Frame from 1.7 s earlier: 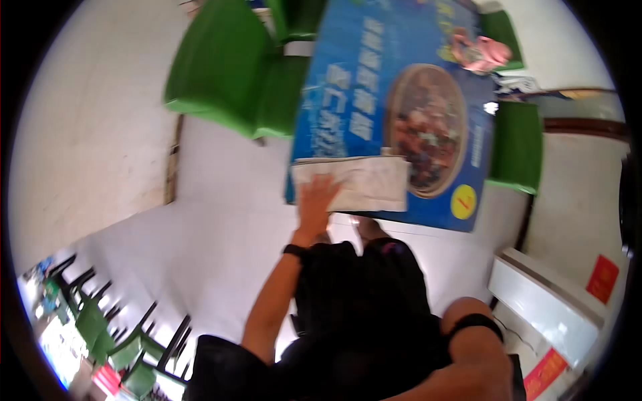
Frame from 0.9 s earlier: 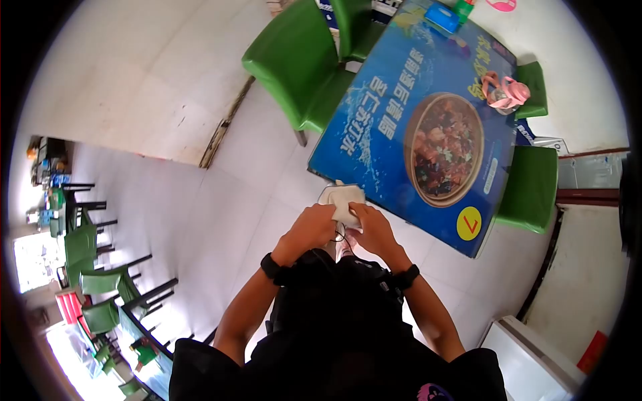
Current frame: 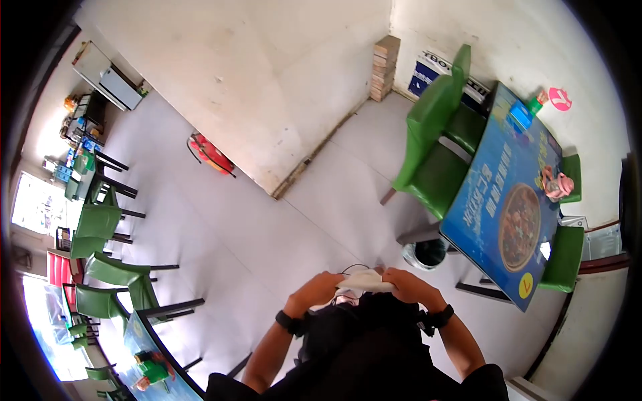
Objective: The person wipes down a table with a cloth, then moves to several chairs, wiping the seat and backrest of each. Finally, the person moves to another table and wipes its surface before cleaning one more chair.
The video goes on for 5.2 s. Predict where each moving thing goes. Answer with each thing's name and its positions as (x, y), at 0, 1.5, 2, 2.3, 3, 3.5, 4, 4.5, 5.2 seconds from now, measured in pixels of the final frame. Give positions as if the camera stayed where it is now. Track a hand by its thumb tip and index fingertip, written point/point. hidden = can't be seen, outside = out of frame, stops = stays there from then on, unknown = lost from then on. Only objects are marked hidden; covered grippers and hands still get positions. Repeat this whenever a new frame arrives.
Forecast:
white cloth with gray trim: (359, 282) (209, 190) (149, 230) (135, 247) (102, 265) (94, 263) (92, 267) stops
left hand: (337, 288)/(347, 285) (202, 202)/(209, 200) (149, 245)/(152, 241) (135, 261)/(137, 256) (106, 278)/(106, 273) (98, 257)/(95, 260) (94, 264)/(94, 266) (90, 269)/(88, 272) (91, 268)/(89, 268)
right hand: (392, 288)/(383, 284) (221, 169)/(216, 177) (150, 212)/(150, 219) (135, 228)/(135, 237) (98, 252)/(101, 258) (92, 261)/(90, 261) (92, 264)/(89, 266) (88, 270)/(85, 270) (94, 275)/(87, 270)

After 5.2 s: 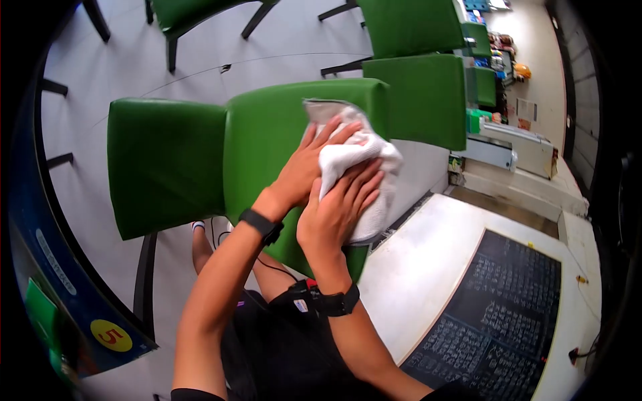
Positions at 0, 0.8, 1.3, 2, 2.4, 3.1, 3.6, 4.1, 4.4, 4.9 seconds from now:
white cloth with gray trim: (353, 160) (280, 151) (291, 133) (263, 148) (283, 167) (251, 157) (237, 197) (178, 120) (188, 145) (150, 119)
left hand: (349, 176)/(365, 146) (280, 165)/(274, 138) (280, 149)/(281, 129) (262, 165)/(261, 145) (290, 183)/(287, 152) (272, 182)/(263, 154) (239, 212)/(236, 199) (155, 137)/(167, 114) (165, 164)/(176, 143) (134, 135)/(131, 120)
right hand: (316, 180)/(365, 158) (258, 177)/(263, 152) (261, 150)/(275, 128) (238, 166)/(246, 148) (265, 184)/(277, 159) (242, 176)/(240, 152) (227, 207)/(227, 194) (220, 140)/(206, 117) (217, 162)/(208, 137) (152, 142)/(146, 122)

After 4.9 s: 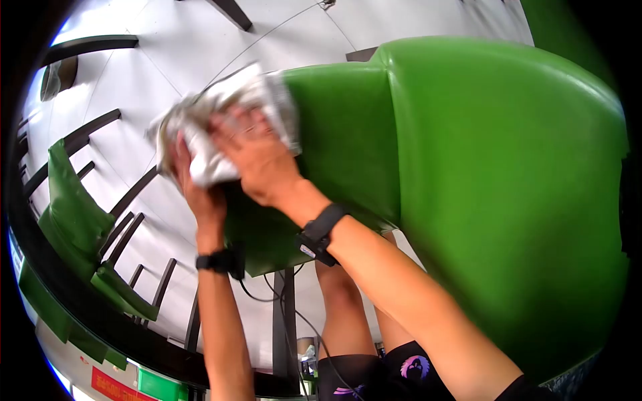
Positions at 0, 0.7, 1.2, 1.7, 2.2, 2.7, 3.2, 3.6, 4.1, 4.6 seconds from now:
white cloth with gray trim: (223, 120) (275, 114) (346, 133) (229, 189) (318, 176) (351, 167) (249, 240) (346, 224) (328, 230) (395, 372)
left hand: (207, 158)/(187, 138) (237, 148)/(253, 114) (339, 177)/(351, 145) (248, 229)/(224, 213) (305, 211)/(313, 189) (357, 208)/(356, 183) (279, 260)/(260, 251) (343, 259)/(350, 238) (352, 258)/(349, 247) (369, 380)/(378, 368)
right hand: (243, 161)/(215, 134) (282, 145)/(286, 103) (387, 165)/(375, 128) (250, 221)/(227, 205) (333, 218)/(336, 192) (383, 199)/(370, 171) (278, 265)/(251, 258) (360, 256)/(365, 235) (347, 252)/(339, 239) (409, 391)/(395, 387)

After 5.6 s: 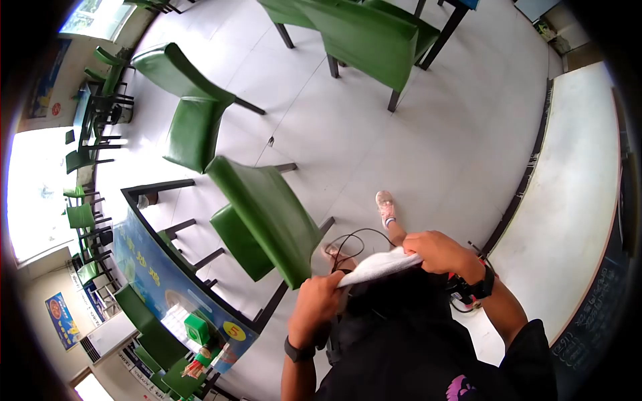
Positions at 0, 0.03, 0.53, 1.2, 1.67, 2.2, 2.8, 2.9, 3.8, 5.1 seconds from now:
white cloth with gray trim: (379, 266) (384, 259) (264, 175) (212, 175) (209, 153) (243, 176) (245, 178) (248, 187) (244, 168) (265, 182)
left hand: (339, 289)/(340, 284) (341, 283)/(341, 279) (229, 218)/(225, 196) (216, 192)/(222, 190) (201, 177)/(209, 178) (241, 189)/(250, 191) (234, 192)/(242, 196) (223, 210)/(229, 222) (219, 180)/(224, 191) (272, 195)/(268, 185)
right hand: (422, 259)/(412, 253) (426, 253)/(416, 247) (311, 168)/(308, 158) (222, 173)/(204, 171) (219, 145)/(210, 156) (246, 173)/(240, 173) (249, 172)/(238, 172) (240, 170)/(230, 172) (250, 165)/(239, 162) (278, 191)/(269, 176)

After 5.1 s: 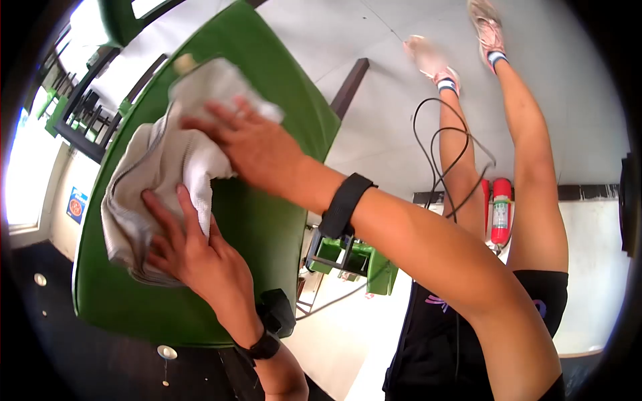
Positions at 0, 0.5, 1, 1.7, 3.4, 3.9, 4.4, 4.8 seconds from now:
white cloth with gray trim: (179, 168) (181, 181) (161, 196) (204, 137) (254, 278) (324, 114) (411, 165) outside
left hand: (205, 227)/(186, 192) (212, 221)/(190, 192) (195, 221)/(164, 191) (237, 174)/(224, 141) (287, 320)/(270, 284) (326, 132)/(324, 126) (330, 214)/(334, 209) outside
right hand: (225, 154)/(187, 127) (219, 188)/(193, 156) (192, 226)/(168, 205) (247, 131)/(214, 106) (287, 285)/(260, 256) (363, 130)/(347, 112) (471, 183)/(442, 169) outside

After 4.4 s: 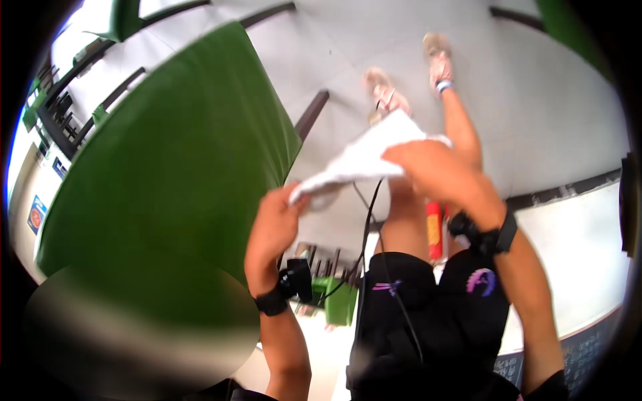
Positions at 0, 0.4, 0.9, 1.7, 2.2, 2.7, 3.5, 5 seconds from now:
white cloth with gray trim: (366, 158) (447, 356) hidden hidden hidden hidden hidden hidden
left hand: (304, 200)/(306, 198) (370, 390)/(379, 373) unknown
right hand: (413, 170)/(390, 162) (517, 337)/(511, 330) unknown

